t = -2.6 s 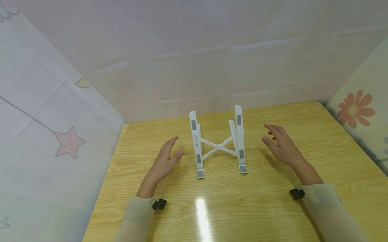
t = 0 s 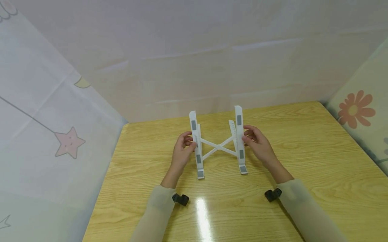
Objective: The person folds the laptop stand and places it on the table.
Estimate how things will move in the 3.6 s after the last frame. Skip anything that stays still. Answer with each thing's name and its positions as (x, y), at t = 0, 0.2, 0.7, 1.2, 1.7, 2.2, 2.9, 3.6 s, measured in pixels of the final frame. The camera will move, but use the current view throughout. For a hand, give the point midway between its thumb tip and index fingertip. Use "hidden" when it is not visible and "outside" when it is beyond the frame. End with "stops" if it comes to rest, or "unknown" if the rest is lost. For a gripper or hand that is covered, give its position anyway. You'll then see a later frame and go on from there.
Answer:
left hand: (189, 138) (190, 138) (190, 138) (191, 137) (191, 137) (192, 138) (196, 138) (202, 139)
right hand: (238, 132) (237, 132) (237, 132) (237, 132) (237, 132) (235, 132) (231, 134) (227, 136)

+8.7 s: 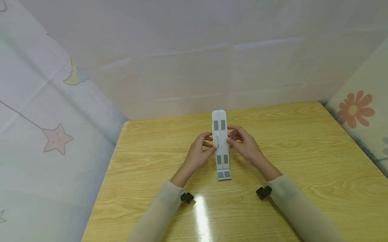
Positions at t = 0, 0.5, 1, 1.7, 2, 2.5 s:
left hand: (209, 140) (208, 146) (209, 155) (216, 168) (218, 173) (220, 178)
right hand: (222, 134) (225, 129) (225, 125) (225, 116) (222, 113) (217, 112)

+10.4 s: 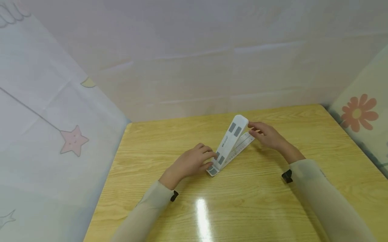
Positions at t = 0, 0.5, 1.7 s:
left hand: (210, 161) (214, 150) (235, 132)
right hand: (244, 127) (242, 136) (242, 138)

